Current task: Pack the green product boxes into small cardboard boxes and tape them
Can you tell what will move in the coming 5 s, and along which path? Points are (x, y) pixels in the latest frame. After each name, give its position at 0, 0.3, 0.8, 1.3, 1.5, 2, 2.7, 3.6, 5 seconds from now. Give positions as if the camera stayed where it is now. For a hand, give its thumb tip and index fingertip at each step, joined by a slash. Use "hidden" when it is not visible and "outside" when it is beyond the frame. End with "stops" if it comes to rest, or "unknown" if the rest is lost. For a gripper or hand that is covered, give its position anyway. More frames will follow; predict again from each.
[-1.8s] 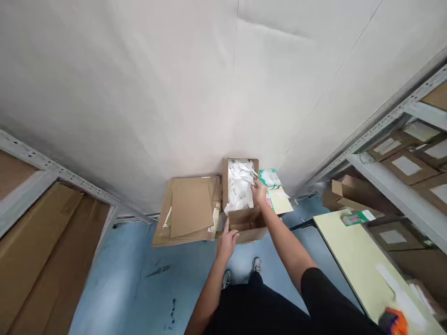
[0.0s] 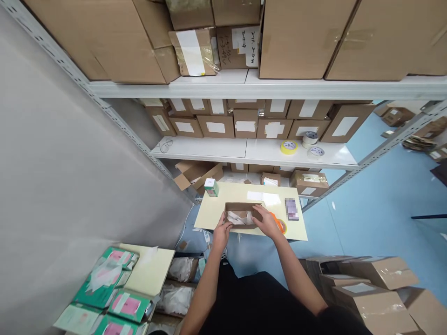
small brown cardboard box: (243, 215) (235, 202) (235, 200) (235, 200) (235, 200) (235, 200) (237, 199) (227, 249) outside
green product box: (211, 187) (211, 187) (212, 187) (205, 187) (214, 184) (238, 198) (237, 202) (228, 248) outside
wad of white packing paper: (240, 218) (212, 192) (187, 177) (187, 177) (187, 177) hidden hidden hidden hidden
left hand: (230, 225)/(234, 225) (224, 212)/(227, 208) (205, 189)/(204, 182) (199, 182)/(197, 178) (195, 181)/(193, 176) (223, 198)/(221, 191) (226, 209)/(229, 206) (223, 267)/(227, 268) outside
right hand: (253, 218)/(252, 206) (235, 203)/(236, 194) (213, 180)/(214, 181) (207, 180)/(210, 180) (218, 180)/(225, 178) (246, 193)/(252, 189) (244, 201)/(247, 192) (242, 238)/(236, 228) outside

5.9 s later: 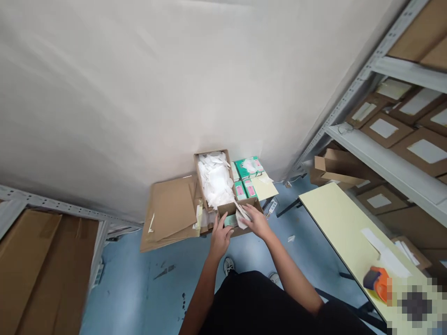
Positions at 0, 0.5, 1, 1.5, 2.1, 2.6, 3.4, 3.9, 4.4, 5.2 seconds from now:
small brown cardboard box: (240, 218) (312, 224) (365, 232) (361, 219) (354, 225) (353, 223) (356, 220) (356, 224) (351, 222) (352, 229)
green product box: (233, 221) (315, 225) (368, 233) (363, 218) (358, 225) (356, 223) (359, 220) (362, 221) hidden hidden
wad of white packing paper: (242, 215) (318, 223) (368, 233) (363, 217) (355, 221) (356, 221) (362, 219) (363, 220) hidden hidden
orange and blue tape dispenser: (378, 283) (378, 283) (378, 283) (378, 283) (378, 283) (378, 283) (378, 283) (378, 283) (378, 283) (375, 274)
left hand: (231, 230)/(235, 231) (300, 230)/(301, 233) (348, 229)/(348, 233) (345, 212)/(351, 210) (340, 215)/(348, 218) (345, 219)/(346, 218) (351, 212)/(351, 204) (354, 213)/(365, 209) (349, 216)/(351, 212) (346, 227)/(353, 219)
right hand: (244, 217)/(242, 207) (336, 230)/(334, 217) (388, 248)/(395, 239) (375, 235)/(385, 232) (362, 240)/(377, 241) (358, 237)/(362, 233) (361, 228)/(362, 233) (360, 232)/(382, 238) (360, 233)/(362, 231) (367, 262)/(371, 267)

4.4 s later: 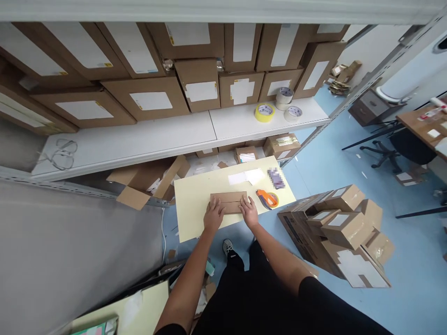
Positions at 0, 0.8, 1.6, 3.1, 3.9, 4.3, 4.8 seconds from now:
orange and blue tape dispenser: (267, 198) (268, 197) (249, 204) (248, 206) (242, 202) stops
left hand: (224, 209)/(220, 200) (234, 215)/(227, 201) (238, 219)/(230, 200) (233, 201)/(235, 202) (211, 207)/(212, 211) (217, 207)/(216, 210) (222, 212)/(211, 204)
right hand: (241, 207)/(239, 200) (261, 202)/(264, 199) (247, 210)/(251, 207) (251, 207)/(253, 208) (243, 203)/(247, 201) stops

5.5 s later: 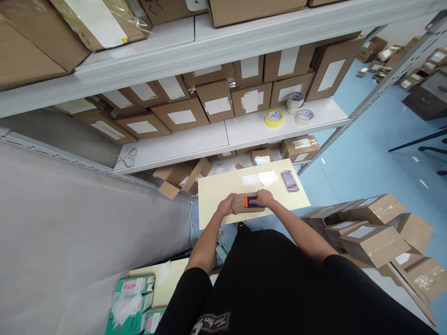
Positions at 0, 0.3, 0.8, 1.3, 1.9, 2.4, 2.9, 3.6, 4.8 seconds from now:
small brown cardboard box: (247, 204) (247, 203) (249, 203) (246, 201) (247, 202) (245, 203) (252, 201) (241, 206) (234, 203)
orange and blue tape dispenser: (254, 201) (261, 199) (276, 199) (276, 198) (277, 198) (277, 200) (258, 191) (235, 203) (250, 200)
left hand: (236, 215)/(237, 194) (236, 215)/(237, 194) (235, 215)/(237, 194) (258, 212)/(257, 191) (258, 214)/(257, 192) (261, 213)/(261, 191) (250, 206)/(243, 183) (227, 202)/(229, 199) (217, 202)/(221, 202)
right hand: (249, 202)/(257, 198) (257, 200)/(266, 197) (272, 199)/(280, 198) (272, 198)/(281, 197) (273, 199)/(281, 198) (273, 200)/(281, 200) (257, 191)/(266, 189) (233, 204)/(239, 197) (248, 200)/(258, 200)

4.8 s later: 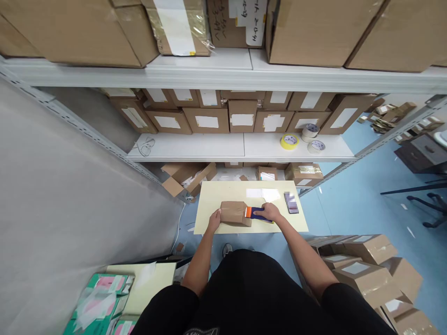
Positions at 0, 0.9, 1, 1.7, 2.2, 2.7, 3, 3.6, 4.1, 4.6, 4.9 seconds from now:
small brown cardboard box: (235, 213) (239, 218) (240, 217) (223, 211) (226, 210) (229, 209) (228, 209) (226, 208) (235, 197) stops
orange and blue tape dispenser: (256, 213) (248, 216) (265, 221) (228, 209) (227, 206) (257, 212) (250, 213) (268, 215) stops
left hand: (221, 209)/(223, 209) (222, 209)/(223, 208) (223, 209)/(224, 208) (207, 201)/(208, 201) (215, 202)/(215, 202) (218, 201)/(218, 201) (218, 201)/(217, 201) (217, 201)/(217, 201) (223, 206)/(222, 198) (251, 195)/(252, 189) (256, 192)/(256, 187)
right hand: (253, 212)/(262, 214) (243, 216)/(253, 215) (257, 219)/(267, 219) (221, 208)/(233, 209) (221, 206)/(233, 203) (250, 210)/(260, 209) (244, 209)/(250, 212) (237, 209)/(237, 205) (242, 210)/(248, 200) (265, 197)/(267, 189) (267, 204)/(267, 194)

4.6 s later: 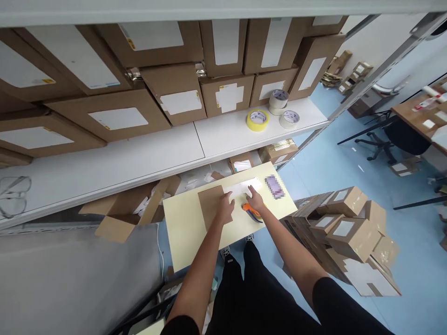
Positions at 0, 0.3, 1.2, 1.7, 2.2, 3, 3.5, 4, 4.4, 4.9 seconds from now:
white shipping label: (234, 191) (238, 188) (239, 189) (223, 191) (215, 193) (235, 206) (226, 209) (142, 230) (57, 292) (129, 244)
white label backing paper: hidden hidden hidden hidden hidden hidden hidden (189, 208) (119, 225) hidden
left hand: (232, 200)/(231, 192) (236, 190)/(234, 184) (235, 185)/(237, 188) (221, 188)/(217, 189) (212, 198)/(206, 197) (239, 205)/(233, 199) (223, 210)/(227, 208) (118, 238)/(133, 234) (30, 307)/(62, 291) (132, 258)/(136, 255)
right hand: (248, 197)/(248, 185) (251, 199)/(248, 187) (249, 183)/(247, 184) (251, 184)/(243, 178) (242, 204)/(240, 205) (241, 206)/(240, 209) (228, 210)/(229, 212) (197, 203)/(206, 205) (118, 225)/(129, 219) (136, 250)/(143, 251)

